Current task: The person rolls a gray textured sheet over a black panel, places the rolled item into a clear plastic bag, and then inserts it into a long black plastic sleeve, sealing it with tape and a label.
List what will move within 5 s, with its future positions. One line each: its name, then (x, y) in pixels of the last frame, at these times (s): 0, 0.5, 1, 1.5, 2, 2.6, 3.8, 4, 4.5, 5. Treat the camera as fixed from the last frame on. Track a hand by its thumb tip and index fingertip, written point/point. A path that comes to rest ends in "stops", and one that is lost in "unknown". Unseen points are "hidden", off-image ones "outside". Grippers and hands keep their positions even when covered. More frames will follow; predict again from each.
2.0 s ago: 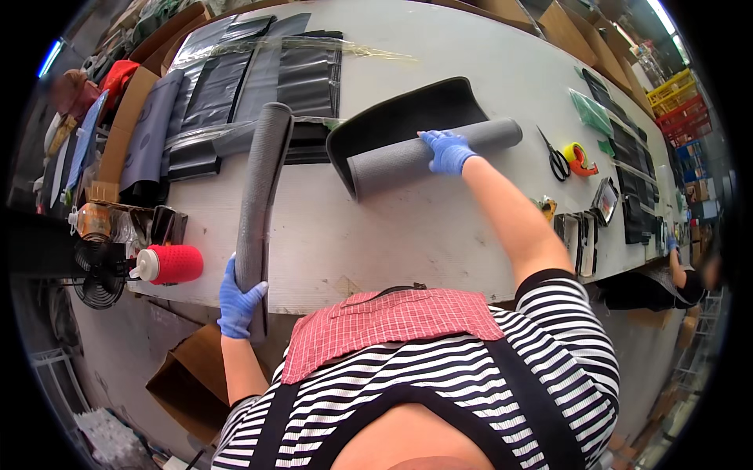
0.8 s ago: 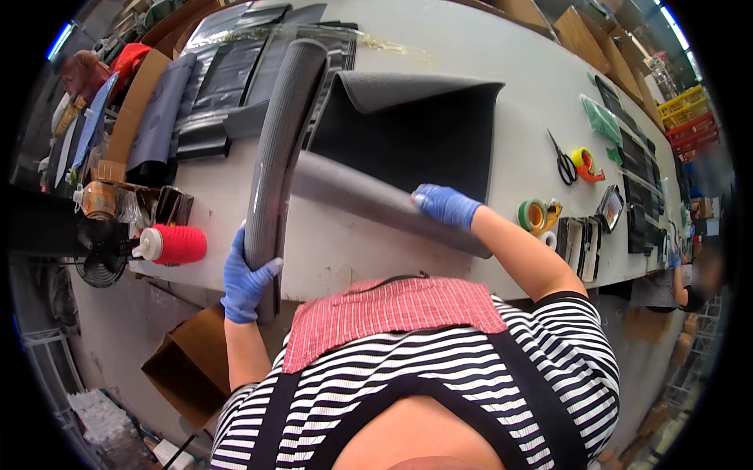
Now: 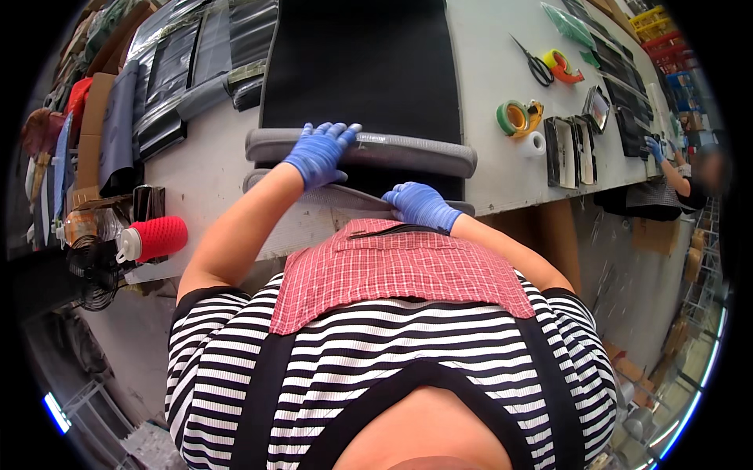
narrow rolled gray mat: (362, 149) (470, 171) hidden hidden hidden hidden hidden hidden hidden hidden
gray textured mat with black face: (362, 88) (358, 113) (350, 108) (360, 114) (382, 126) (380, 136) (374, 117) (370, 101) (363, 74) (382, 139)
left hand: (345, 171)/(356, 126) (307, 166)/(302, 149) (272, 176)/(258, 152) (280, 166)/(263, 157) (320, 187)/(312, 163) (402, 212)/(400, 185) (389, 200)/(372, 166) (366, 146)/(357, 137) (364, 121)/(359, 83) (394, 190)/(389, 147)
right hand: (392, 209)/(387, 205) (395, 158)/(394, 143) (407, 162)/(421, 144) (464, 161)/(471, 155) (491, 163)/(490, 159) (444, 149)/(449, 132) (448, 182)/(433, 153) (430, 156)/(424, 124) (405, 109)/(400, 78) (441, 189)/(419, 148)

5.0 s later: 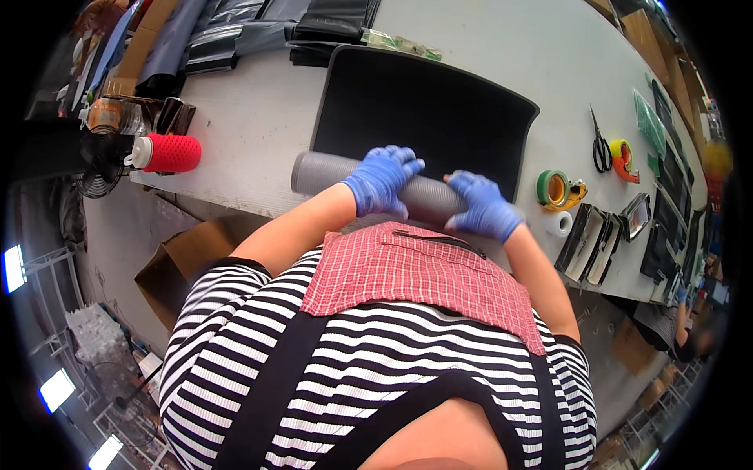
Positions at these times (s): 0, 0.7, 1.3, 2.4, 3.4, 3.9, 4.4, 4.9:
gray textured mat with black face: (418, 153) (444, 114) (436, 208) (410, 192) (412, 162) (405, 151) (414, 135) (406, 166)
left hand: (405, 207)/(420, 164) (412, 138)/(428, 93) (455, 183)/(469, 172) (382, 216)/(403, 169) (378, 198)/(378, 164) (292, 316)/(275, 303) (291, 280)/(274, 262) (306, 146)/(291, 131)
right hand: (450, 226)/(449, 177) (463, 152)/(469, 111) (505, 208)/(521, 202) (498, 198)/(520, 202) (443, 189)/(447, 139) (447, 188)/(447, 140) (483, 173)/(508, 142) (514, 185)/(532, 171)

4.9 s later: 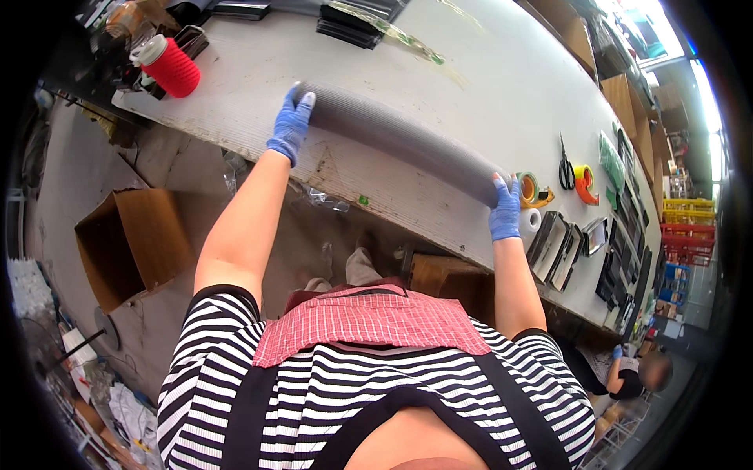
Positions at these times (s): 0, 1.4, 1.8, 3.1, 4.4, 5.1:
gray textured mat with black face: (400, 139) (412, 121) (414, 130) (419, 131) (428, 127) (428, 127)
left hand: (313, 94)/(300, 83) (360, 94)/(351, 69) (325, 86)/(313, 86) (327, 98)/(292, 90) (319, 321)/(319, 317) (320, 189)/(306, 182)
right hand: (495, 177)/(509, 174) (491, 155)/(506, 144) (502, 166)/(510, 163) (503, 163)/(519, 163) (366, 170)/(369, 169) (338, 123)/(354, 115)

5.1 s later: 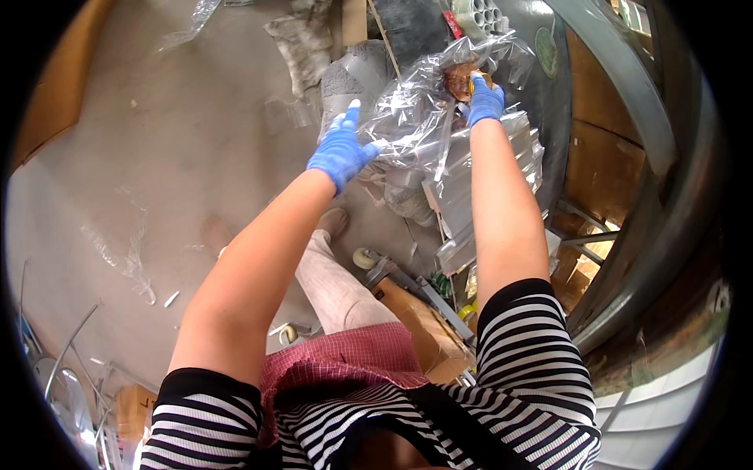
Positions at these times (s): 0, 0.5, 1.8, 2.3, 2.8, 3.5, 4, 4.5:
bunch of clear plastic bags: (418, 112) (420, 136) hidden hidden hidden hidden hidden hidden
brown drink bottle with yellow cap: (466, 80) (433, 16) hidden hidden hidden hidden hidden hidden
left hand: (372, 144)/(352, 107) (360, 152)/(364, 132) unknown
right hand: (471, 73)/(488, 83) (436, 5)/(463, 9) unknown

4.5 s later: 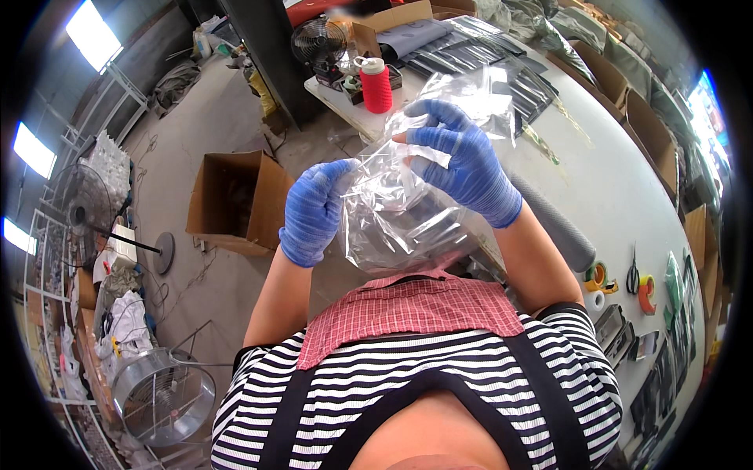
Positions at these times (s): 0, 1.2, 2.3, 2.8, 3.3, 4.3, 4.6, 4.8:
bunch of clear plastic bags: (406, 200) (426, 227) (422, 152) (420, 139) (351, 197) (356, 202) (363, 193) (370, 181)
left hand: (348, 179)/(353, 167) (377, 201)/(388, 168) (279, 163)/(276, 152) (224, 259)/(211, 242) (285, 169)/(304, 142) (294, 169)/(300, 172) (307, 182)/(313, 164) (311, 174)/(314, 181)
right hand: (412, 160)/(401, 139) (404, 141)/(417, 153) (453, 141)/(448, 127) (462, 85)/(452, 89) (353, 123)/(350, 124) (393, 201)/(382, 169) (402, 147)/(391, 141) (408, 130)/(399, 130)

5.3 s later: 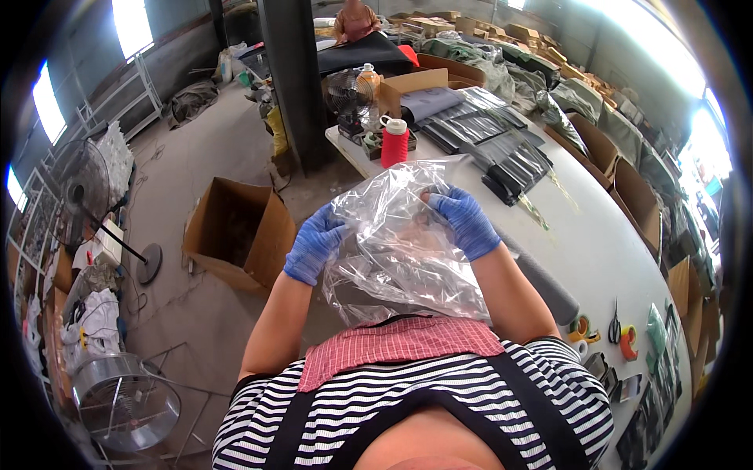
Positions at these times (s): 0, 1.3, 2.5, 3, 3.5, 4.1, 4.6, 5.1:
bunch of clear plastic bags: (400, 241) (419, 197) (392, 309) (406, 344) (421, 338) (451, 319) (496, 324) (509, 322)
single clear plastic bag: hidden (324, 269) (337, 330) (383, 369) (403, 374) (426, 340) (417, 360) (403, 371)
left hand: (352, 229)/(349, 205) (241, 237)/(243, 229) (370, 318)/(386, 292) (398, 338)/(397, 338) (412, 345)/(408, 340) (445, 332)/(447, 326) (413, 360)/(415, 354) (405, 370)/(407, 368)
right hand: (431, 197)/(422, 195) (448, 182)/(447, 164) (398, 292)/(393, 288) (413, 327)/(410, 325) (424, 319)/(422, 321) (450, 316)/(456, 311) (498, 307)/(501, 304) (510, 289)/(517, 289)

